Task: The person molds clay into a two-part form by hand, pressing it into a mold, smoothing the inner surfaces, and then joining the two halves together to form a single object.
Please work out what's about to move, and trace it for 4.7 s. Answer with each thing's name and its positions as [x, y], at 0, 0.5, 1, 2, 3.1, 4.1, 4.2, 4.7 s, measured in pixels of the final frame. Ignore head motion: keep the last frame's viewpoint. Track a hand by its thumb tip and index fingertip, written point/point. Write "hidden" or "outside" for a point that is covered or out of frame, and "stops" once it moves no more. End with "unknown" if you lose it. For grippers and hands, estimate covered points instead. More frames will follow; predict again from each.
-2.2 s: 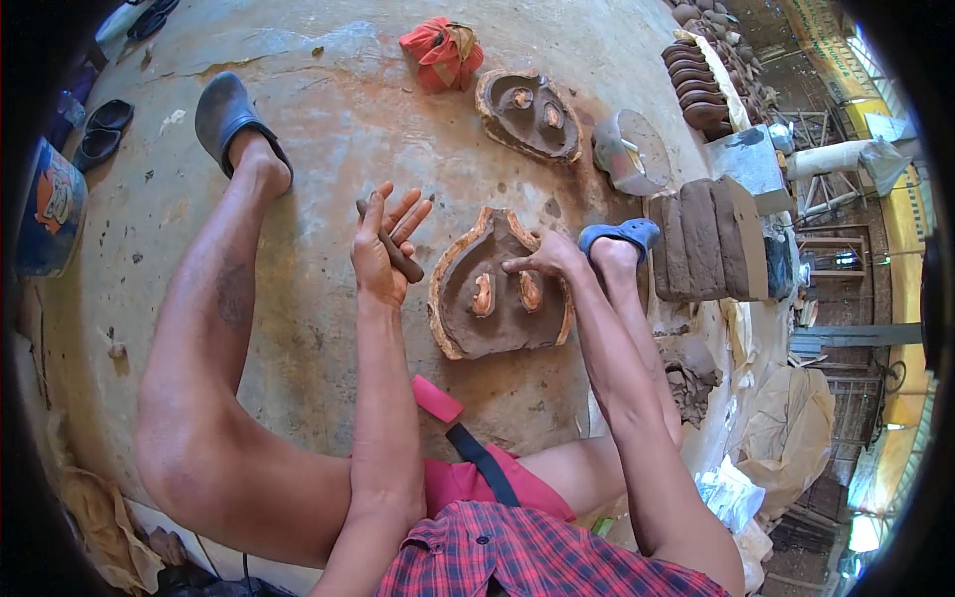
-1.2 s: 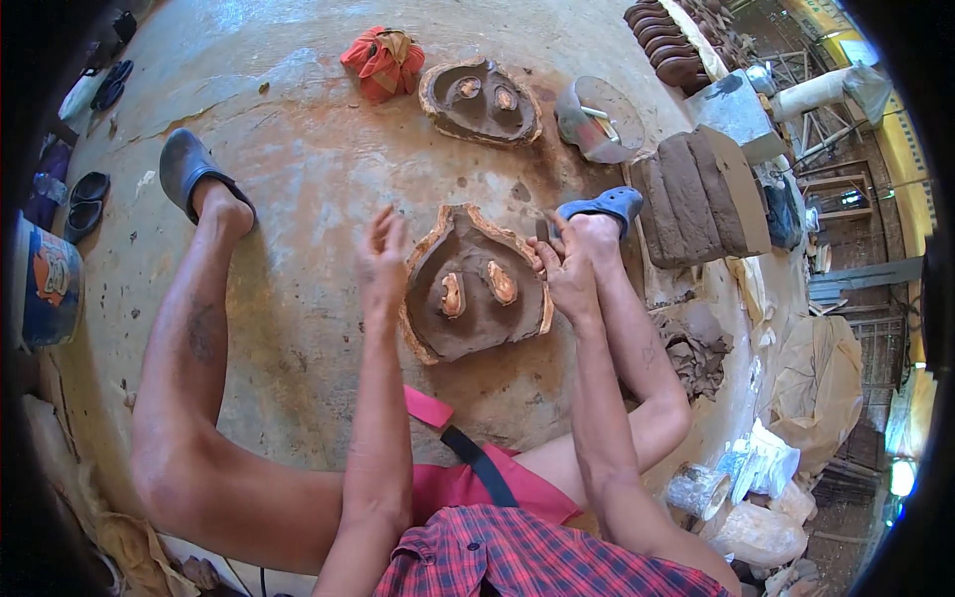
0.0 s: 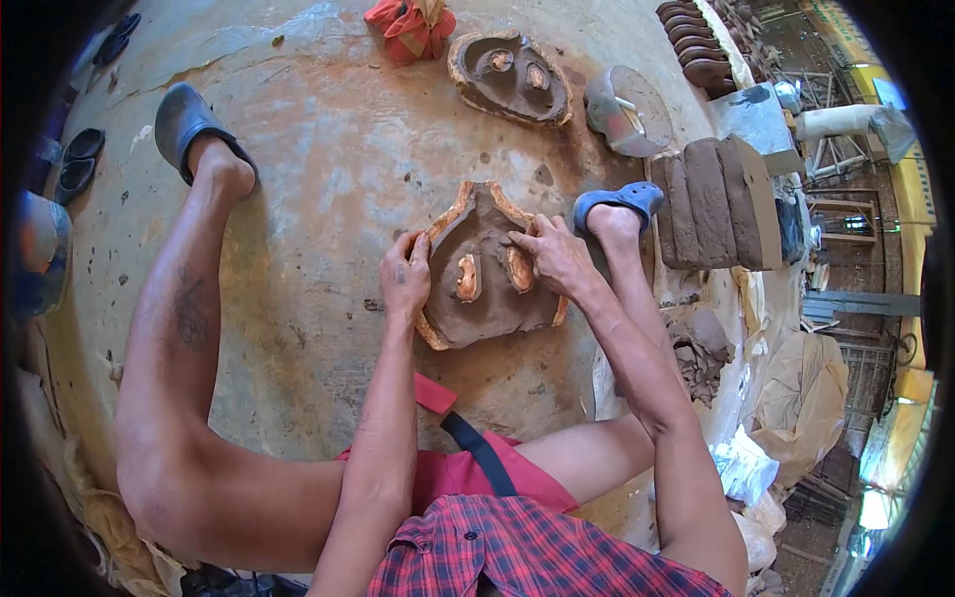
short clay coil: [515, 239] [518, 240] [523, 246] [532, 264] [521, 292] [507, 290] [511, 289] [493, 253]
left hand: [422, 235]/[420, 233] [422, 234]/[420, 232] [422, 234]/[421, 232] [417, 234]/[418, 234] [524, 322]/[503, 306] [493, 289]/[492, 271] [494, 283]/[495, 261] [481, 253]/[483, 236]
right hand: [534, 254]/[514, 236] [543, 258]/[521, 240] [548, 270]/[533, 247] [540, 297]/[539, 287] [529, 298]/[551, 231] [500, 298]/[545, 237] [498, 296]/[550, 236] [494, 283]/[552, 231]

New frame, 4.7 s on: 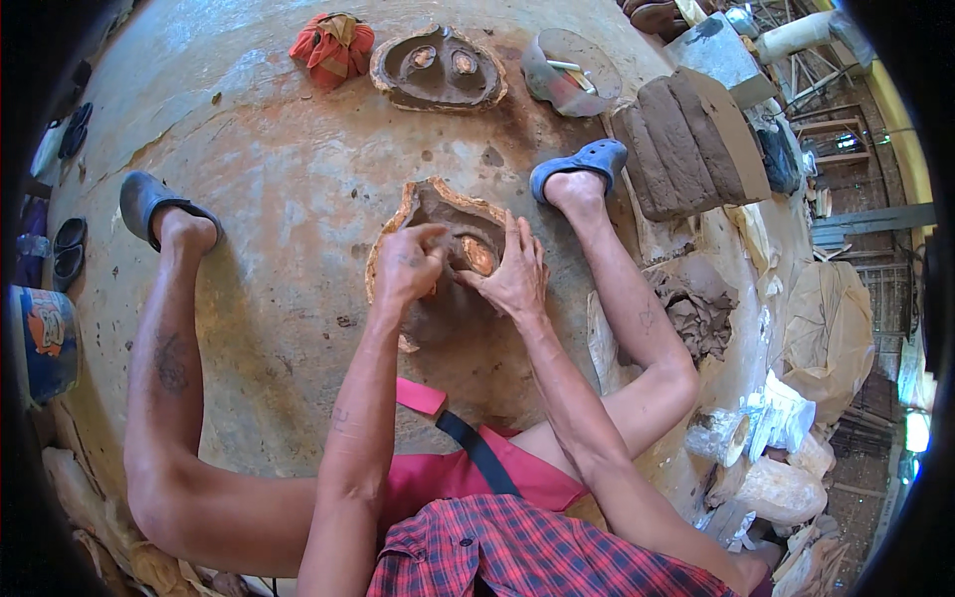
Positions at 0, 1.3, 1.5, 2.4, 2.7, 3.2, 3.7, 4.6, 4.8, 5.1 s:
left hand: [439, 250]/[439, 233] [376, 247]/[371, 239] [376, 248]/[372, 240] [384, 239]/[386, 236] [385, 233]/[385, 230] [383, 234]/[384, 230] [377, 233]/[379, 232] [390, 221]/[392, 220] stops
right hand: [461, 277]/[509, 212] [453, 246]/[509, 207] [453, 238]/[515, 207] [487, 231]/[468, 209] [504, 237]/[468, 220] [529, 265]/[496, 239] [481, 295]/[481, 284] [461, 268]/[465, 238] [465, 276]/[458, 248] [507, 296]/[483, 282]

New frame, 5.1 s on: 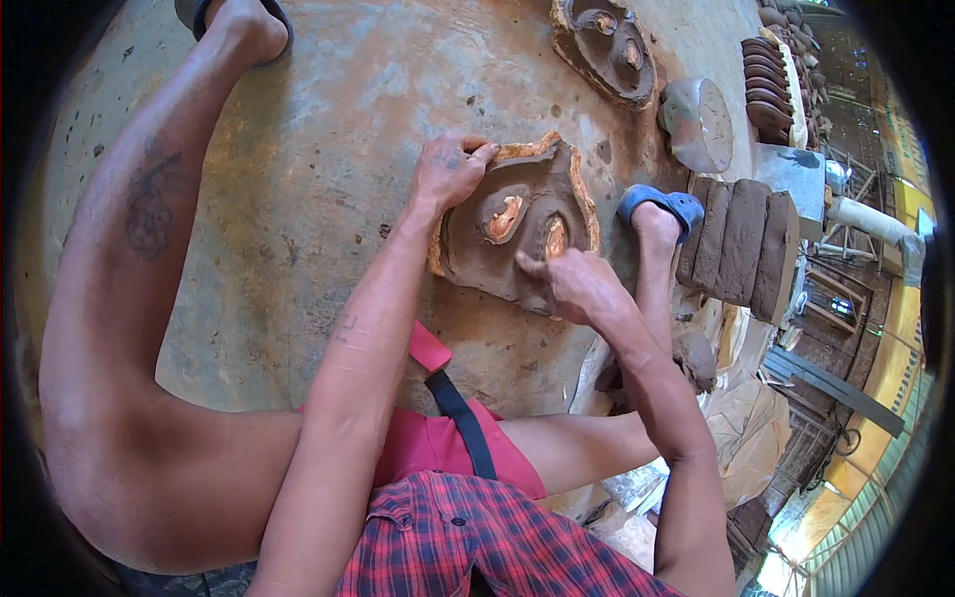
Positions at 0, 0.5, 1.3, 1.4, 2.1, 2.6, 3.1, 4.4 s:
clay-lined mold half: [518, 224] [548, 226] [571, 227] [574, 227] [578, 236] [585, 248] [579, 250] [560, 247]
left hand: [493, 148]/[487, 145] [490, 148]/[483, 146] [474, 145]/[469, 146] [475, 146]/[469, 147] [469, 142]/[463, 142] [468, 146]/[462, 149] [459, 140]/[456, 144] [442, 130]/[442, 134]
right hand: [561, 288]/[541, 261] [589, 266]/[585, 261] [521, 271]/[585, 239] [527, 279]/[590, 234] [544, 289]/[583, 238] [507, 311]/[544, 278] [594, 259]/[586, 230] [647, 311]/[648, 304]

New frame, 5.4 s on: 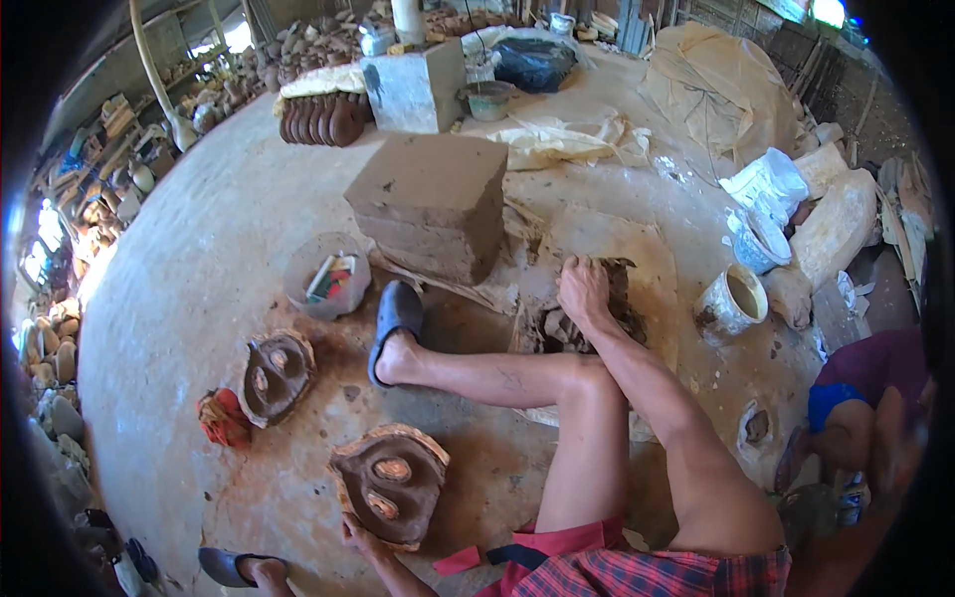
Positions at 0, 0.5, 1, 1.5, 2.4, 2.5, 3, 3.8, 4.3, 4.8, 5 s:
long clay coil: hidden hidden [371, 438] hidden hidden hidden hidden [400, 458] [369, 501] [374, 494] [388, 492]
left hand: [342, 512]/[349, 505] [343, 504]/[345, 501] [329, 472]/[356, 425] [289, 531]/[270, 439] [284, 504]/[294, 438] [295, 503]/[307, 429] [314, 502]/[341, 431] [353, 471]/[350, 423] [329, 504]/[329, 449] [326, 499]/[332, 446] [342, 482]/[366, 434]
right hand: [561, 280]/[574, 267] [551, 284]/[585, 271] [349, 474]/[348, 422] [336, 508]/[312, 437] [317, 529]/[301, 442] [328, 469]/[341, 398] [350, 483]/[342, 421] [372, 440]/[397, 374] unknown

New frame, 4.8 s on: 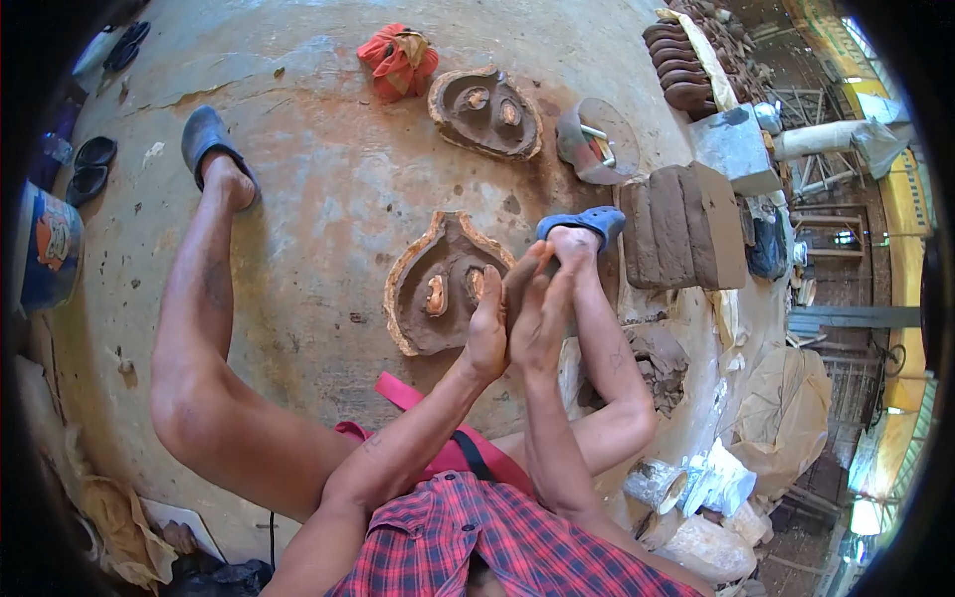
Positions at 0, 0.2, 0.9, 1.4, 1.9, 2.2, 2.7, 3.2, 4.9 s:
long clay coil: [510, 310] [514, 321] [480, 260] [421, 275] [411, 283] [412, 280] [423, 274] [430, 267] [438, 276]
left hand: [486, 263]/[534, 242] [491, 264]/[545, 267] [377, 246]/[378, 230] [427, 321]/[410, 276] [451, 324]/[415, 289] [450, 318]/[414, 283] [448, 312]/[424, 272] [449, 306]/[429, 267] [400, 271]/[406, 263]
right hand: [548, 268]/[597, 244] [542, 299]/[555, 256] [493, 266]/[485, 245] [444, 275]/[426, 269] [433, 283]/[421, 280] [437, 278]/[422, 268] [440, 268]/[434, 261] [448, 266]/[441, 261] [453, 286]/[453, 263]

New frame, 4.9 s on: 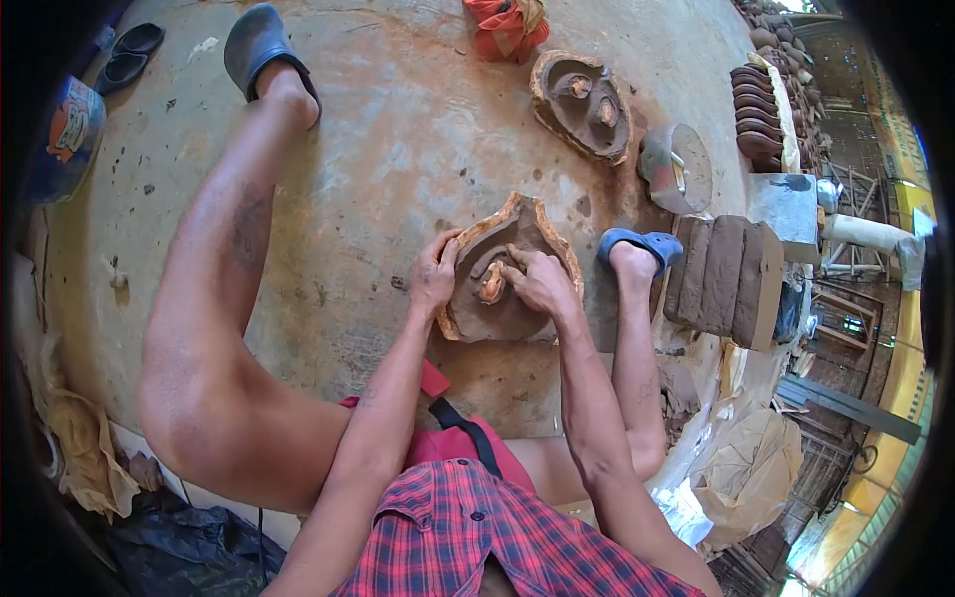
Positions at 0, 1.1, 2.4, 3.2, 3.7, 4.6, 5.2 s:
left hand: [450, 242]/[457, 234] [446, 237]/[452, 233] [483, 323]/[462, 309] [462, 304]/[456, 287] [459, 280]/[461, 263] [468, 270]/[465, 257] [461, 278]/[458, 262]
right hand: [504, 272]/[507, 246] [495, 301]/[511, 272] [511, 305]/[536, 267] [472, 306]/[512, 250] [470, 290]/[520, 254] [473, 281]/[508, 256] [471, 281]/[509, 254]

